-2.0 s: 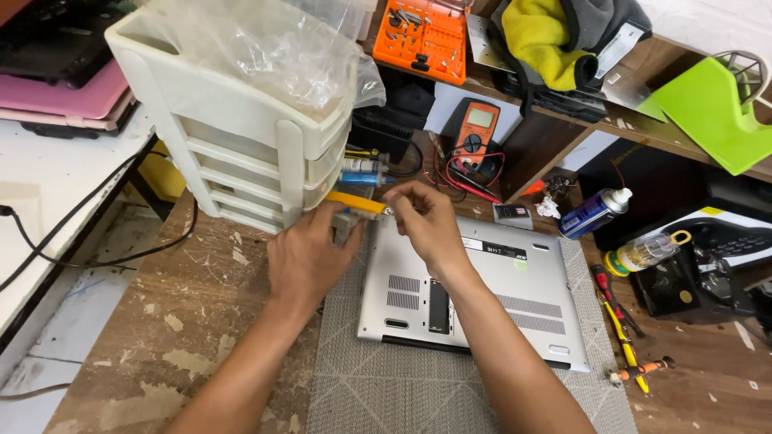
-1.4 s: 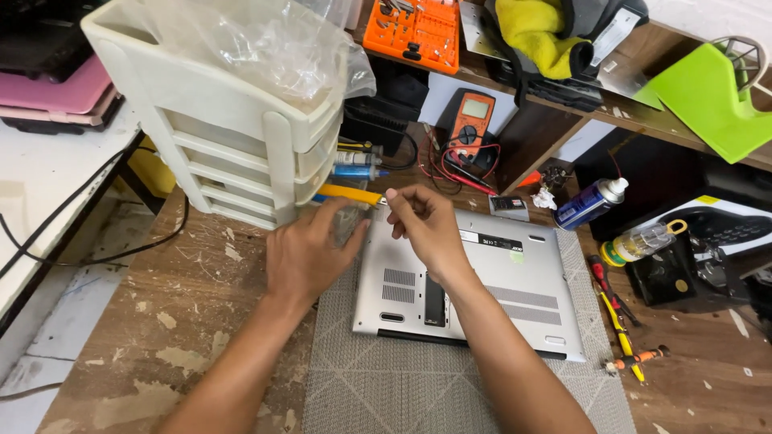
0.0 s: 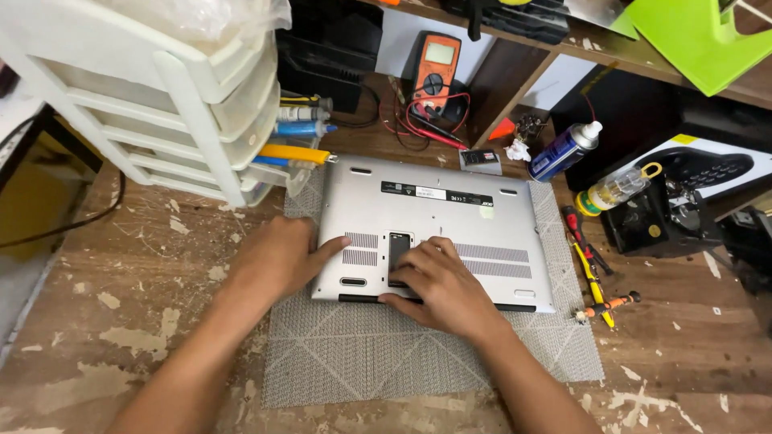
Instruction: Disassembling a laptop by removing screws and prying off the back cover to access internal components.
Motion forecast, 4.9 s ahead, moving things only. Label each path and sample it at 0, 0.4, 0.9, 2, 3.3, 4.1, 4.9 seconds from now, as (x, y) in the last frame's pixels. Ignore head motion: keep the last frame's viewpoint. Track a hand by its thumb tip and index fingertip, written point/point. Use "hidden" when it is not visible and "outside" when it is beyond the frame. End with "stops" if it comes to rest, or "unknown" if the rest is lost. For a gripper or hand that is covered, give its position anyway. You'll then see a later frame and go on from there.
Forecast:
silver laptop back cover: (432, 235) (434, 231) (436, 232) (429, 223) (521, 266) (612, 324) (677, 348)
left hand: (343, 249)/(310, 263) (344, 248)/(314, 268) (341, 248)/(310, 275) (341, 213)/(343, 220) (422, 293)/(421, 274) (546, 349)/(532, 337) (668, 402)/(634, 372)
right hand: (385, 298)/(391, 282) (392, 285)/(397, 283) (403, 291)/(402, 285) (539, 214)/(534, 206) (653, 287)/(648, 271) (743, 342)/(735, 331) outside

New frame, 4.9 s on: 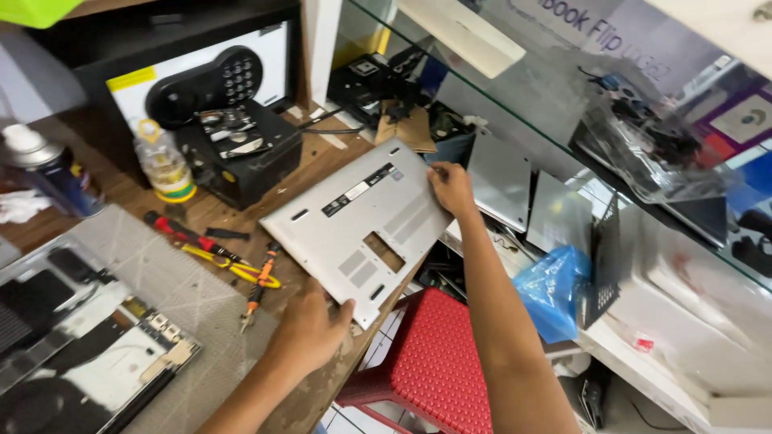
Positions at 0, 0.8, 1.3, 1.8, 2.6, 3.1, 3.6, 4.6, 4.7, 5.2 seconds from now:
orange and black precision screwdriver: (259, 285) (266, 254) (254, 258) outside outside outside outside outside outside outside
left hand: (353, 308)/(326, 302) (286, 283)/(266, 268) (254, 279)/(254, 261) outside outside outside outside outside outside outside
right hand: (429, 170)/(431, 165) (423, 170)/(432, 165) (381, 165)/(396, 144) outside outside outside outside outside outside outside

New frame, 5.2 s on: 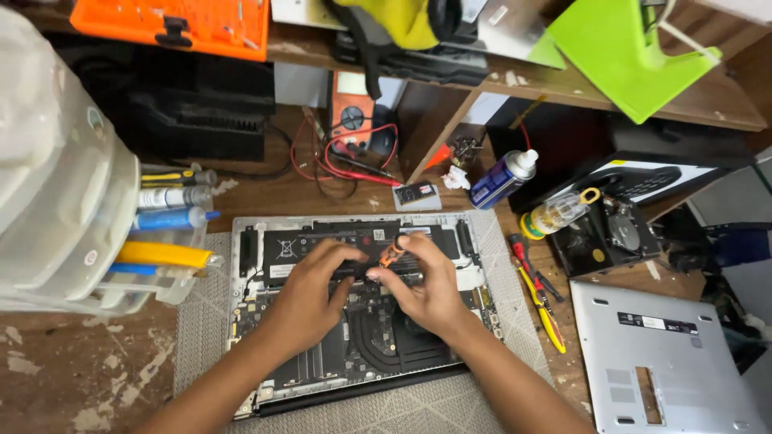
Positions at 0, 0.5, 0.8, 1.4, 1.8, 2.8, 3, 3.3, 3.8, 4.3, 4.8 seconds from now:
right hand: (374, 271)/(399, 241) (374, 276)/(383, 244) (367, 279)/(383, 241) (379, 267)/(391, 226) (383, 268)/(398, 229) (374, 280)/(394, 239) (377, 276)/(399, 236) (380, 274)/(408, 240) (380, 270)/(399, 232) (385, 270)/(400, 234) (374, 276)/(391, 240)

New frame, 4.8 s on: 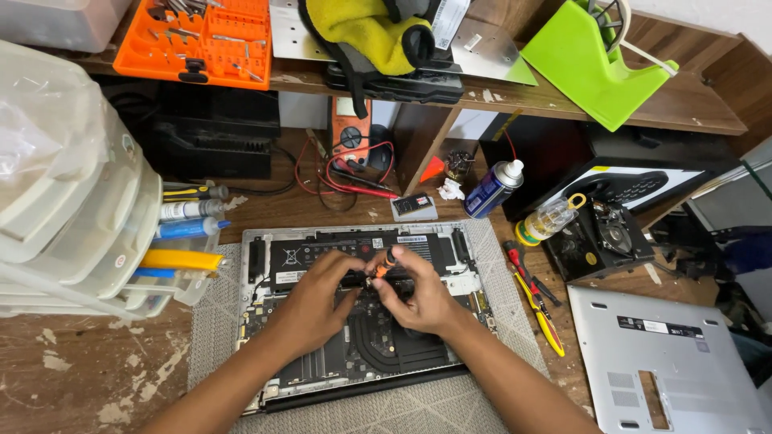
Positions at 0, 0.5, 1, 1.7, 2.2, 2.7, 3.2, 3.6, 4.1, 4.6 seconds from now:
orange and black precision screwdriver: (382, 266) (381, 272) (385, 269) (390, 264) (384, 267) (388, 264) (385, 262) (387, 261) (394, 255) (406, 242)
right hand: (372, 279)/(386, 244) (371, 284)/(383, 257) (378, 283)/(394, 251) (377, 279)/(402, 247) (374, 281)/(400, 242) (380, 276)/(407, 241) (375, 279)/(399, 239) (377, 278)/(403, 239) (388, 267)/(417, 227) (404, 246)/(446, 200)

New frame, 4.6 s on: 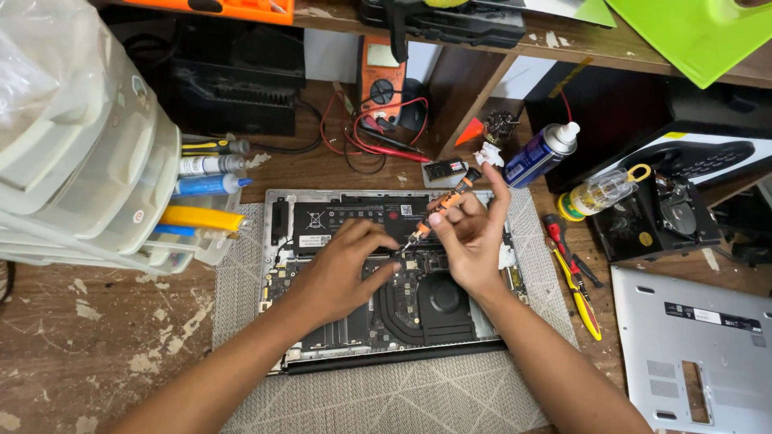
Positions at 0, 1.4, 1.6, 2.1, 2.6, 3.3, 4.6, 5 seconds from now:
silver laptop back cover: (697, 353) (697, 353) (697, 353) (697, 353) (697, 353) (697, 353) outside outside
orange and black precision screwdriver: (439, 211) (424, 220) (424, 218) (429, 223) (515, 236) (558, 242) (570, 257) (570, 257)
left hand: (386, 270)/(396, 250) (385, 251)/(393, 246) (386, 252)/(395, 247) (391, 255)/(399, 247) (464, 309)/(472, 284) (550, 316)/(553, 286) (687, 395)/(666, 340) (713, 386)/(697, 368)
right hand: (436, 215)/(488, 166) (420, 230)/(456, 176) (418, 232)/(453, 177) (425, 226)/(455, 175) (516, 252)/(512, 208) (568, 264)/(572, 249) (721, 399)/(740, 393) (733, 408)/(763, 409)

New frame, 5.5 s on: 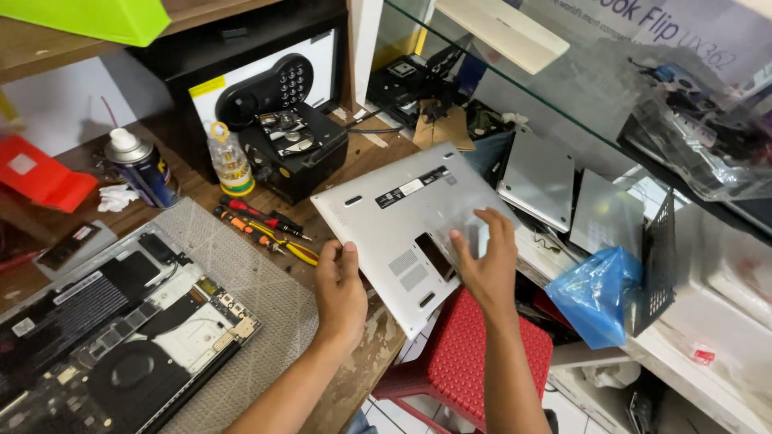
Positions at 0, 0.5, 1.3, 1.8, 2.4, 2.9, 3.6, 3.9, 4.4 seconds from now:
silver laptop back cover: (416, 229) (311, 305) (88, 378) (87, 378) (88, 377) (89, 383) (82, 394) (85, 389) (97, 386)
left hand: (350, 245)/(361, 247) (164, 319)/(182, 317) outside outside outside outside outside outside outside
right hand: (452, 232)/(474, 213) (420, 242)/(435, 221) (159, 276)/(191, 250) (159, 272)/(192, 255) (168, 277)/(191, 257) (166, 282)/(190, 259) (135, 303)/(186, 257) (146, 287)/(186, 260) (164, 267)/(197, 256)

